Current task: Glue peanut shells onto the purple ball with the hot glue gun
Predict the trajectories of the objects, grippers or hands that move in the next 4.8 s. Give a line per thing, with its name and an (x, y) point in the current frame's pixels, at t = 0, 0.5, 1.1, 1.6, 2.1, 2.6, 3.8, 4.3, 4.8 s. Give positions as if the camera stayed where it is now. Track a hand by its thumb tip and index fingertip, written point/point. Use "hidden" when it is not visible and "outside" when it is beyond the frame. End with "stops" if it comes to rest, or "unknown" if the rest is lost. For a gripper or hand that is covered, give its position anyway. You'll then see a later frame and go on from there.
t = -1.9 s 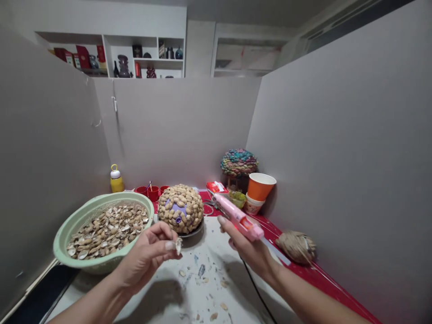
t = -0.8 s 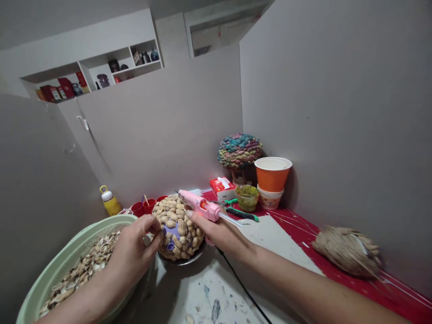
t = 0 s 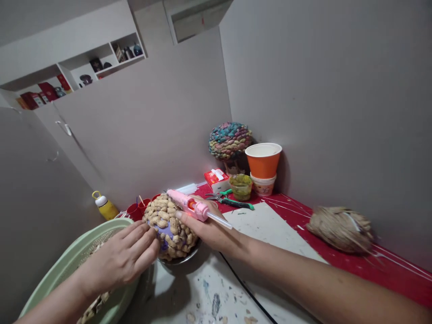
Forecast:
pink hot glue gun: (188, 204) (187, 204) (186, 206) (186, 206) (188, 208) (180, 222) (165, 223) stops
left hand: (148, 249)/(161, 246) (149, 248)/(159, 241) (144, 246)/(158, 240) (145, 242)/(157, 237) (147, 232)/(151, 229) (149, 233)/(151, 232) (154, 237)/(154, 210) stops
right hand: (179, 213)/(179, 213) (181, 214)/(183, 214) (180, 215)/(189, 218) (180, 215)/(184, 218) (179, 216)/(179, 217) (171, 229)/(163, 213) (162, 230)/(156, 219) (165, 231)/(157, 216) (166, 231)/(158, 218)

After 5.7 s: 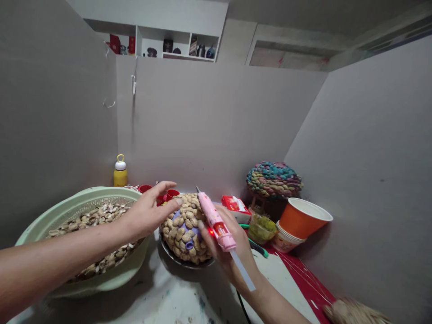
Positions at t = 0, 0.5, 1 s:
pink hot glue gun: (215, 222) (317, 274) (287, 316)
left hand: (183, 200)/(181, 188) (138, 307)/(138, 282) outside
right hand: (200, 223)/(202, 205) (269, 255)/(263, 237) (255, 304)/(247, 279)

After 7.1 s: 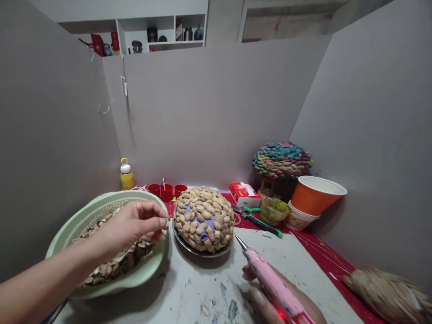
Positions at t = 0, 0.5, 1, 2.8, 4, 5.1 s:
pink hot glue gun: (275, 286) (297, 313) (287, 299) (290, 296) (290, 282) (281, 287)
peanut shell: (167, 222) (240, 287) (248, 292) (246, 296) (200, 219) (198, 218)
left hand: (171, 228)/(168, 227) (253, 287)/(232, 281) (258, 293)/(249, 289) (252, 296)/(238, 283) (200, 227)/(198, 222) (201, 221)/(197, 221)
right hand: (255, 295)/(245, 263) (254, 304)/(253, 298) (249, 290)/(251, 289) (245, 286)/(246, 288) (258, 277)/(259, 284) (252, 279)/(254, 287)

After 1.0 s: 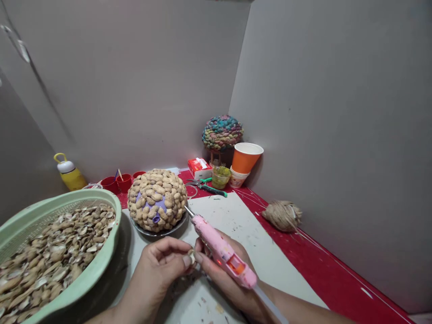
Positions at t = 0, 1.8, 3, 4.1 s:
pink hot glue gun: (221, 249) (223, 246) (221, 236) (218, 241)
peanut shell: (192, 257) (191, 261) (138, 209) (143, 206)
left hand: (196, 256)/(192, 255) (192, 261)/(185, 253) (138, 217)/(138, 212) (146, 208)/(143, 209)
right hand: (195, 254)/(197, 252) (191, 253)/(195, 252) (197, 242)/(201, 246) (196, 245)/(200, 250)

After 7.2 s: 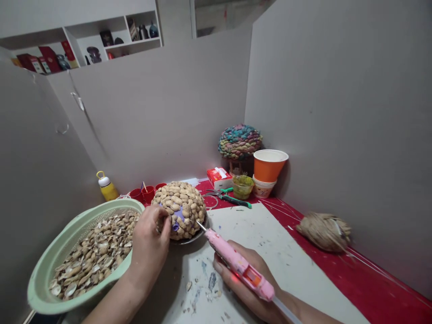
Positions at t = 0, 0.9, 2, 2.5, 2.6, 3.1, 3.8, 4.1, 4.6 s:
pink hot glue gun: (236, 263) (237, 265) hidden hidden hidden (246, 256) (237, 253) stops
peanut shell: (168, 214) (167, 214) (168, 218) (167, 216) (168, 218) (213, 261) (210, 259) (213, 260) (211, 263)
left hand: (166, 218)/(169, 221) (166, 219)/(168, 215) (166, 221)/(169, 220) (165, 219)/(168, 217) (169, 224)/(171, 221) (215, 269)/(216, 271) (209, 256)/(208, 257) (212, 261)/(210, 260) (212, 265)/(207, 261)

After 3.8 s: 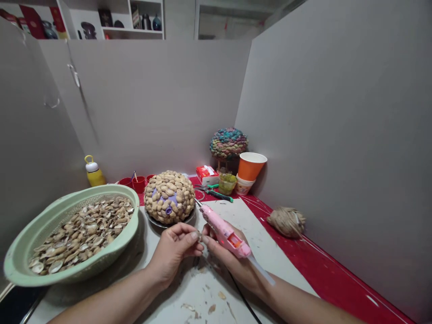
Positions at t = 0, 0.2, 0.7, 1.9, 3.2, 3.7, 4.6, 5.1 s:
pink hot glue gun: (223, 230) (224, 232) (221, 231) (221, 229) (222, 223) (223, 233) (220, 227) (227, 219)
left hand: (200, 232)/(197, 235) (203, 236)/(199, 238) (203, 239)/(196, 239) (201, 242)/(198, 237) (200, 238)/(198, 235) stops

